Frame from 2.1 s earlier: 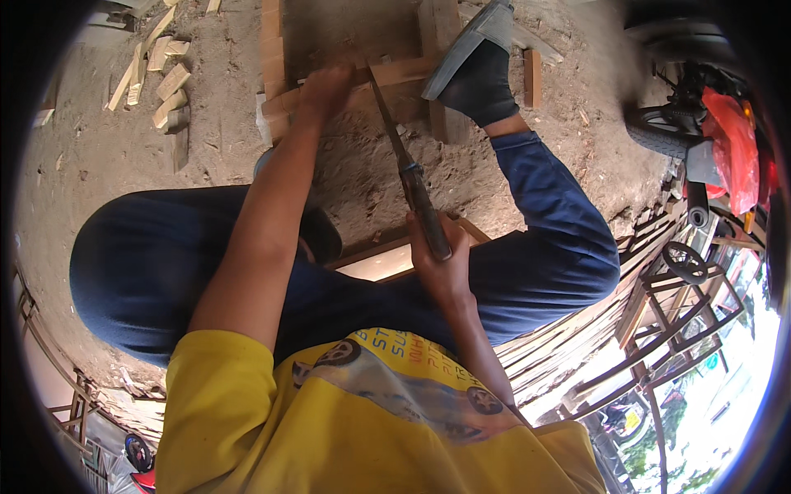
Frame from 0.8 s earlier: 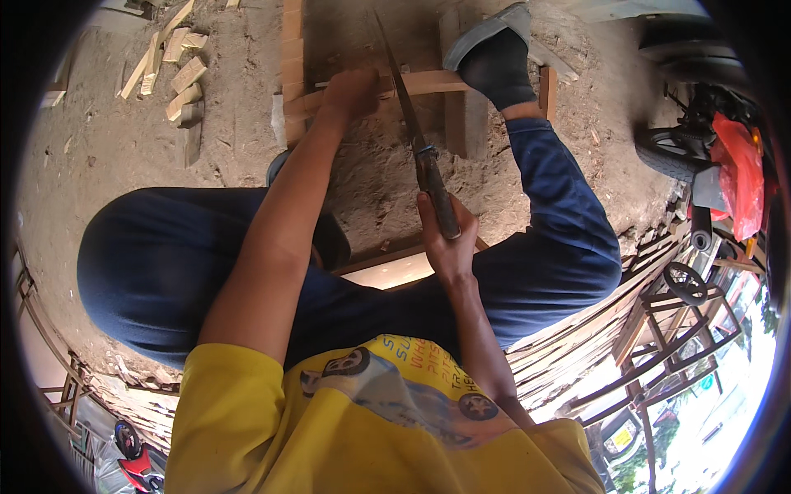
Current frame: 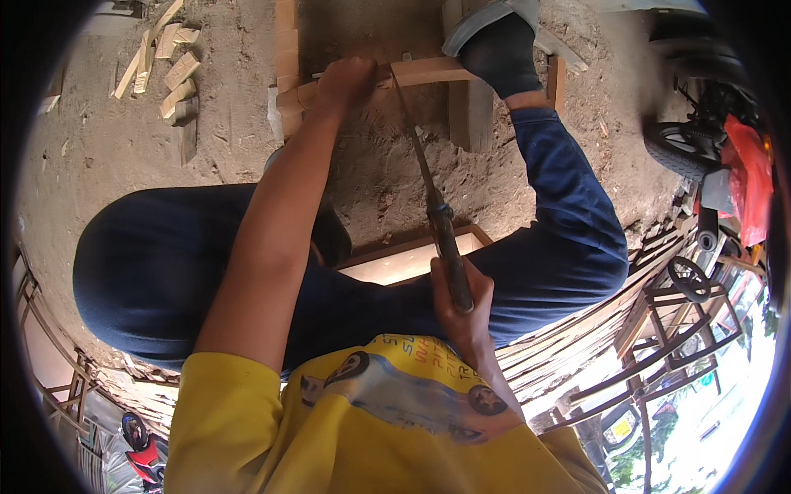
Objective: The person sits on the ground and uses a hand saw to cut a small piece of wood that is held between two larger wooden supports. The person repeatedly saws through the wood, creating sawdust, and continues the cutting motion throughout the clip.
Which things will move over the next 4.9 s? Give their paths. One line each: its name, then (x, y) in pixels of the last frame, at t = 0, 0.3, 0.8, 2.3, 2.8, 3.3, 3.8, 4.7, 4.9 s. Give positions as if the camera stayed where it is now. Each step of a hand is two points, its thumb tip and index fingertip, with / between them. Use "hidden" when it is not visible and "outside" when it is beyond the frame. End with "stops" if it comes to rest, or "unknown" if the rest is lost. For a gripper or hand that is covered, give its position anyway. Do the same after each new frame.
hand saw with dark handle: (431, 191) (428, 185) (441, 252) (429, 183) (442, 239) (427, 192) (449, 254) (435, 197) (452, 256)
left hand: (372, 82)/(365, 76) (368, 78)/(360, 70) (356, 73)/(349, 69) (370, 77)/(361, 70) (372, 76)/(362, 72) (370, 79)/(365, 73) (372, 81)/(361, 70) (378, 84)/(366, 72) (371, 78)/(359, 67)
right hand: (430, 246)/(434, 260) (430, 266)/(435, 283) (435, 311)/(439, 318) (447, 284)/(445, 279) (438, 310)/(440, 313) (433, 286)/(440, 297) (446, 321)/(449, 329) (437, 287)/(442, 295) (448, 318)/(453, 329)

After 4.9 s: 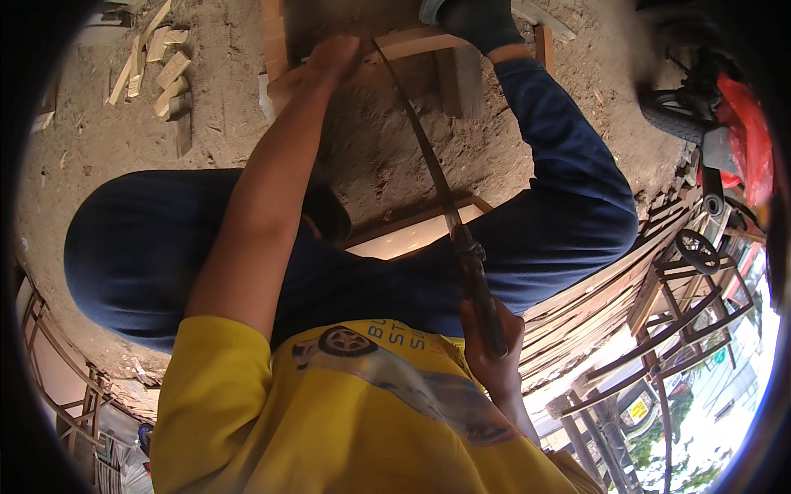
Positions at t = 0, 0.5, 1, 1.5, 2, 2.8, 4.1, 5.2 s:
hand saw with dark handle: (451, 214) (424, 146) (449, 210) (442, 173) (422, 171) (450, 87) (449, 13) outside
left hand: (360, 58)/(347, 49) (359, 59)/(351, 54) (360, 65)/(346, 54) (356, 58)/(349, 50) (352, 59)/(349, 59) (368, 76)/(351, 64) stops
right hand: (453, 279)/(459, 292) (435, 233)/(444, 249) (453, 282)/(459, 294) (449, 256)/(453, 266) (437, 248)/(440, 255) (475, 163)/(486, 171) (461, 107)/(467, 121) (422, 42)/(424, 60)

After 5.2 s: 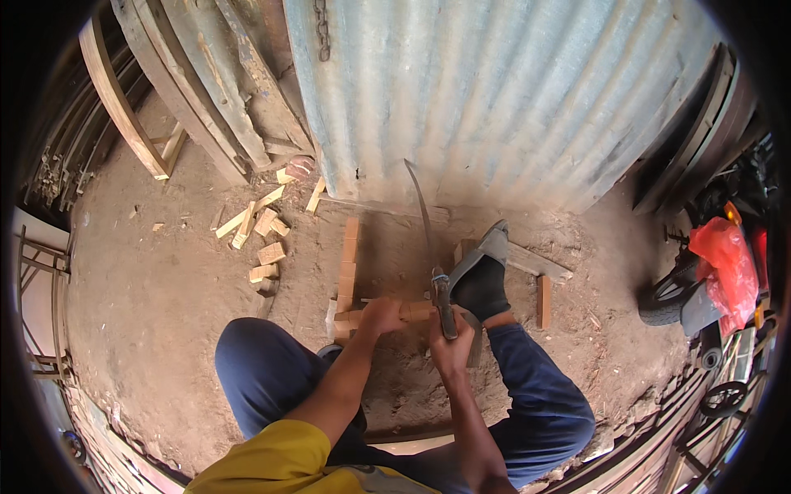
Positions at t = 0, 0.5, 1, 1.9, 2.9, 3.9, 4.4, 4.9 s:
hand saw with dark handle: (435, 262) (429, 314) (430, 298) (431, 345) (424, 355) (422, 396) (431, 422) (441, 421)
right hand: (434, 314)/(434, 324) (435, 365)/(437, 375) (436, 339)/(438, 350) (436, 395)/(437, 405) (423, 398)/(426, 407) (420, 449)/(426, 455) (429, 473)/(435, 482) (438, 467)/(445, 475)

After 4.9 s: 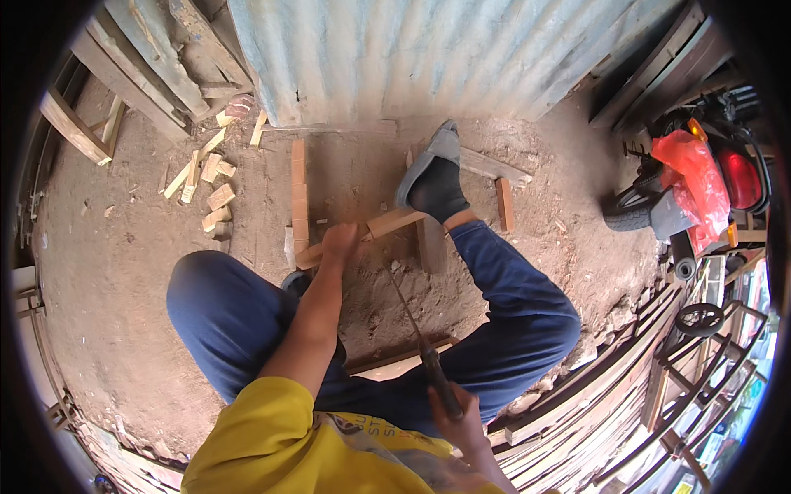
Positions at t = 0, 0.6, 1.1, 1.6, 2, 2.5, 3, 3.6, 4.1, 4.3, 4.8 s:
hand saw with dark handle: (419, 336) (415, 327) (420, 334) (413, 315) (410, 317) (425, 338) (410, 320) (426, 348) (398, 309) (419, 344) (403, 305)
left hand: (361, 242)/(351, 234) (355, 248)/(345, 237) (363, 245)/(350, 235) (362, 246)/(350, 237) (362, 243)/(350, 234) (363, 242)/(351, 233) (362, 241)/(352, 233) (363, 242)/(350, 230) (354, 236)/(347, 223) (347, 235)/(342, 222) (345, 233)/(337, 221)
right hand: (426, 388)/(435, 396) (432, 385)/(438, 393) (435, 386)/(441, 397) (432, 371)/(435, 376) (428, 373)/(430, 376) (448, 400)/(450, 404) (425, 367)/(428, 373) (437, 393)/(442, 401) (412, 365)/(411, 353) (430, 394)/(431, 384) (416, 368)/(417, 360)

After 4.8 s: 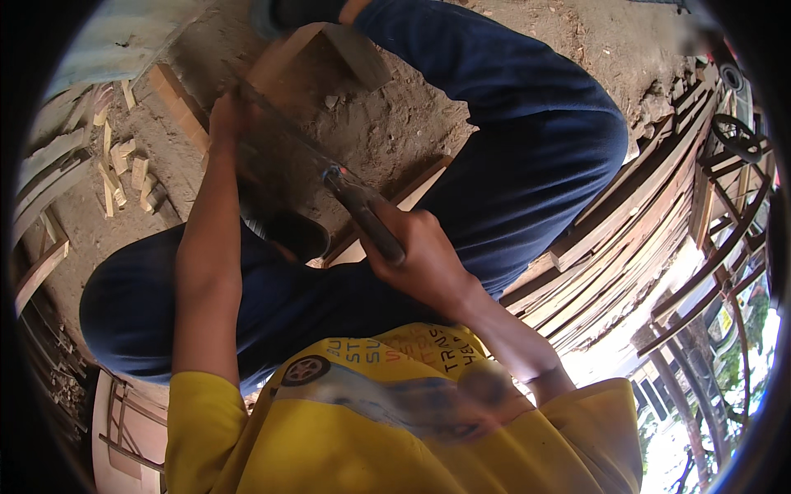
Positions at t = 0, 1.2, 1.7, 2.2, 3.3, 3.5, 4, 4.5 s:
hand saw with dark handle: (324, 165) (367, 216) (322, 192) (349, 215) (360, 216) (328, 183) (355, 219) (315, 161)
left hand: (255, 101)/(242, 96) (256, 98)/(247, 89) (264, 97)/(249, 90) (278, 100)/(258, 94) (281, 96)/(262, 85) (286, 95)/(266, 85) (280, 96)/(260, 88) (281, 92)/(261, 81)
right hand: (381, 249)/(379, 235) (412, 298)/(408, 281) (382, 289)/(385, 275) (391, 304)/(404, 312) (417, 324)/(421, 315) (380, 272)/(380, 262) (397, 304)/(407, 308) (356, 241)/(371, 247)

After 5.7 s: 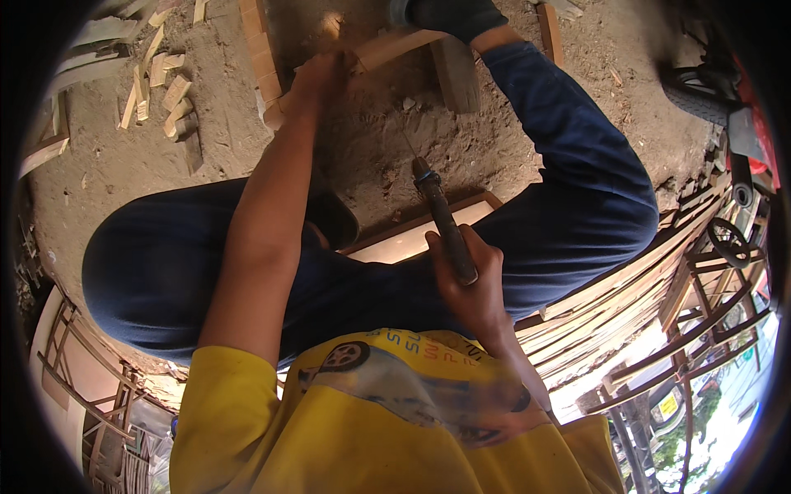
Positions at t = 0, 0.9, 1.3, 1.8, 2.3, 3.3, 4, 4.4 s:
hand saw with dark handle: (418, 163) (414, 83) (354, 43) (366, 66) (425, 170) (414, 142) (406, 134) (420, 155)
right hand: (432, 238)/(447, 257) (427, 154)/(434, 165) (372, 89)/(380, 95) (388, 120)/(393, 129) (450, 254)/(455, 262) (439, 240)/(441, 216) (438, 237)/(436, 231) (440, 243)/(443, 245)

